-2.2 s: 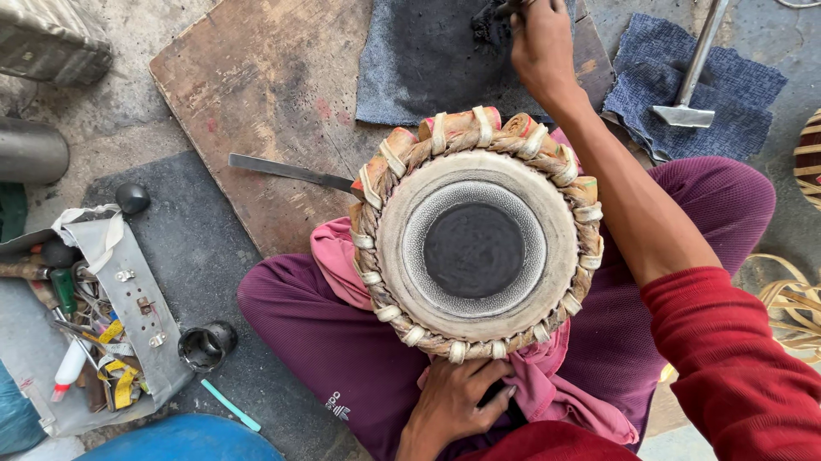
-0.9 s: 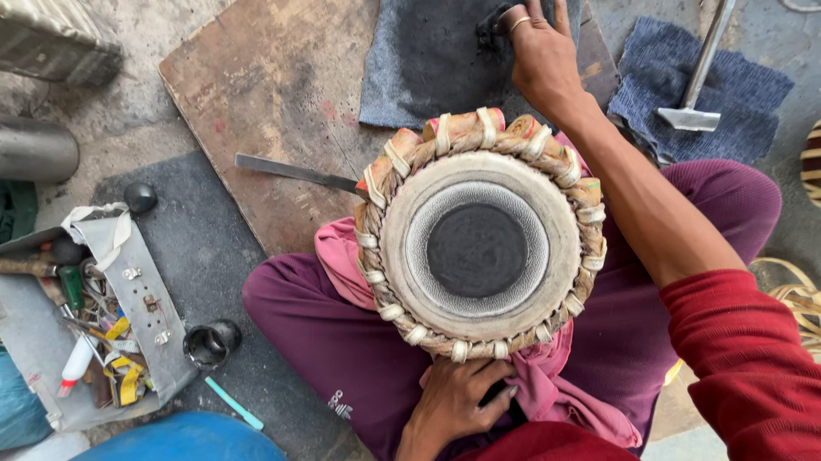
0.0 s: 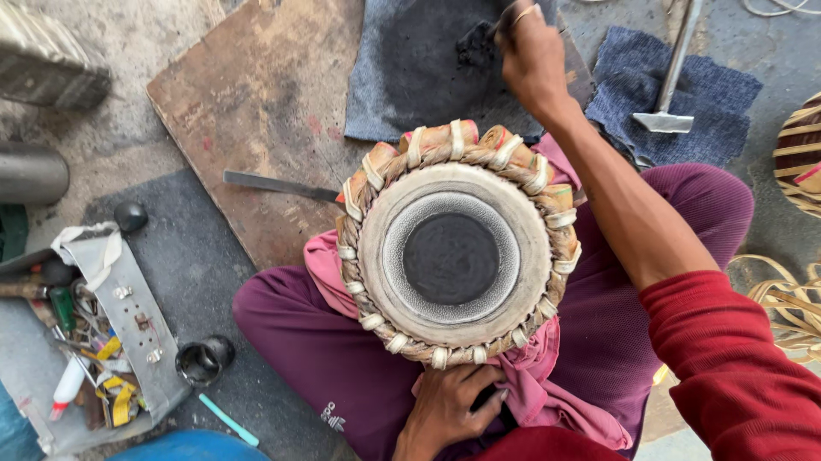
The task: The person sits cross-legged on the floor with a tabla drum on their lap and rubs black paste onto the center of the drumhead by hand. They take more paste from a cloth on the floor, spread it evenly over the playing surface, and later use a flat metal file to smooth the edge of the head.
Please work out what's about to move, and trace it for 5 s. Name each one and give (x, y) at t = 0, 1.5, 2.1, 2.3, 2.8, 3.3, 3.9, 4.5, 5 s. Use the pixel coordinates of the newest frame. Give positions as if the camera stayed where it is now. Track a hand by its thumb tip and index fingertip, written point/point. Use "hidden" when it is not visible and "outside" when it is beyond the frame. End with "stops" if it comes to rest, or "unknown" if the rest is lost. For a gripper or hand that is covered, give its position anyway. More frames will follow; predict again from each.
tabla drum: (455, 246) (455, 246) (455, 246) (455, 246) (455, 246) (455, 246) (455, 246) (467, 248) (474, 251)
left hand: (501, 398)/(495, 377) (504, 393)/(498, 379) (503, 395)/(497, 376) (502, 394)/(496, 375) (503, 393)/(497, 376) (504, 392)/(497, 376) (504, 448)/(507, 425) (420, 233)/(393, 147) (415, 235)/(400, 157)
right hand: (503, 41)/(506, 25) (519, 39)/(526, 8) (507, 65)/(494, 43) (494, 76)/(479, 51) (470, 86)/(476, 71) (525, 26)/(541, 9) (549, 42)/(560, 14) (662, 99)/(671, 72) (498, 313)/(484, 281)

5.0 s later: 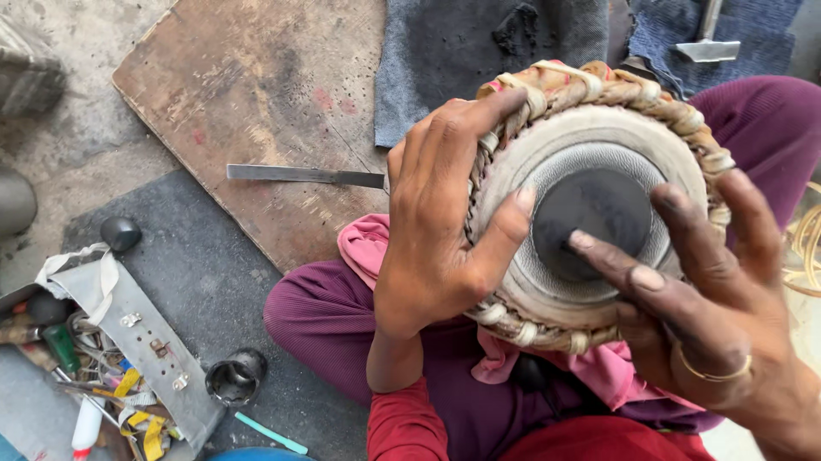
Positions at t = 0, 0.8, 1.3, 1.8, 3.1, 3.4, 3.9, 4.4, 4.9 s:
tabla drum: (588, 213) (584, 203) (591, 200) (583, 202) (588, 202) (590, 203) (564, 228) (551, 251) (558, 253)
left hand: (524, 204)/(505, 108) (526, 190)/(505, 106) (529, 191)/(509, 101) (523, 195)/(505, 104) (535, 200)/(515, 103) (527, 201)/(509, 111) (523, 195)/(515, 105) (513, 222)/(500, 140) (512, 219)/(497, 130)
right hand: (623, 279)/(621, 246) (637, 280)/(627, 270) (646, 304)/(645, 303) (677, 260)/(649, 230) (704, 241)/(686, 235) (705, 227)/(693, 233) outside (552, 41)/(546, 14) (534, 58)/(521, 35)

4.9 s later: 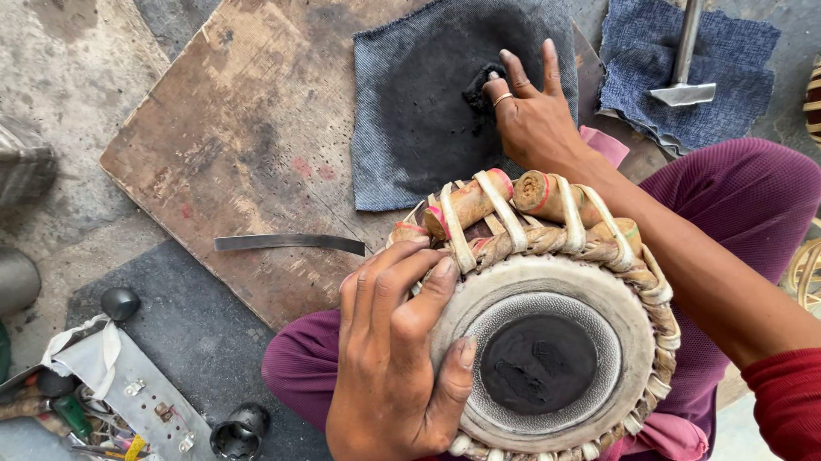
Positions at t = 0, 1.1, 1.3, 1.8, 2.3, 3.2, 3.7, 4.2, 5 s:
left hand: (469, 338)/(444, 262) (470, 335)/(445, 256) (471, 337)/(445, 258) (475, 315)/(448, 252) (475, 303)/(450, 241) (475, 294)/(447, 244) (488, 306)/(444, 254) (489, 300)/(446, 249) (485, 309)/(446, 257)
right hand: (509, 105)/(495, 83) (565, 50)/(565, 30) (673, 110)/(654, 81) (642, 362)/(619, 348) (629, 384)/(618, 354) (658, 354)/(632, 343) (552, 372)/(520, 373) (598, 382)/(574, 359) (618, 361)/(581, 336)

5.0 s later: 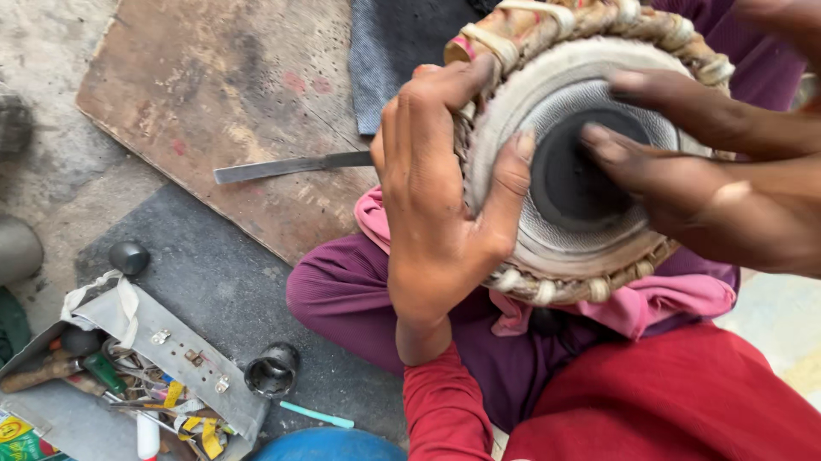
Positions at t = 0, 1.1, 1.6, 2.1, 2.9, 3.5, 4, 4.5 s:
tabla drum: (586, 154) (588, 145) (589, 145) (582, 139) (585, 140) (587, 148) (557, 137) (564, 137)
left hand: (524, 142)/(480, 80) (521, 144)/(482, 82) (516, 140)/(477, 83) (499, 126)/(482, 77) (490, 136)/(479, 81) (489, 144)/(470, 87) (394, 213)/(368, 176) (505, 149)/(460, 67)
right hand: (657, 204)/(620, 178) (632, 211)/(599, 182) (639, 212)/(598, 196) (636, 249)/(598, 219) (621, 232)/(583, 189) (624, 214)/(603, 172) (710, 85)/(714, 17) (618, 210)/(573, 177)

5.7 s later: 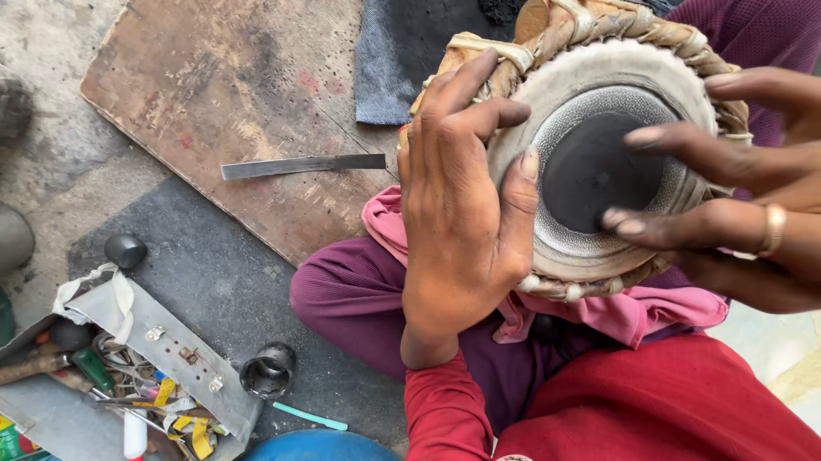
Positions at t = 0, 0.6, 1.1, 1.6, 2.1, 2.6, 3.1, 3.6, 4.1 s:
left hand: (528, 155)/(504, 116) (531, 161)/(506, 124) (530, 158)/(507, 123) (530, 162)/(509, 136) (526, 163)/(497, 150) stops
right hand: (668, 245)/(625, 232) (671, 221)/(638, 189) (629, 223)/(588, 206) (651, 248)/(619, 222) (657, 241)/(629, 225) (657, 225)/(631, 197) (639, 270)/(591, 226) (657, 256)/(628, 232) (665, 241)/(634, 214)

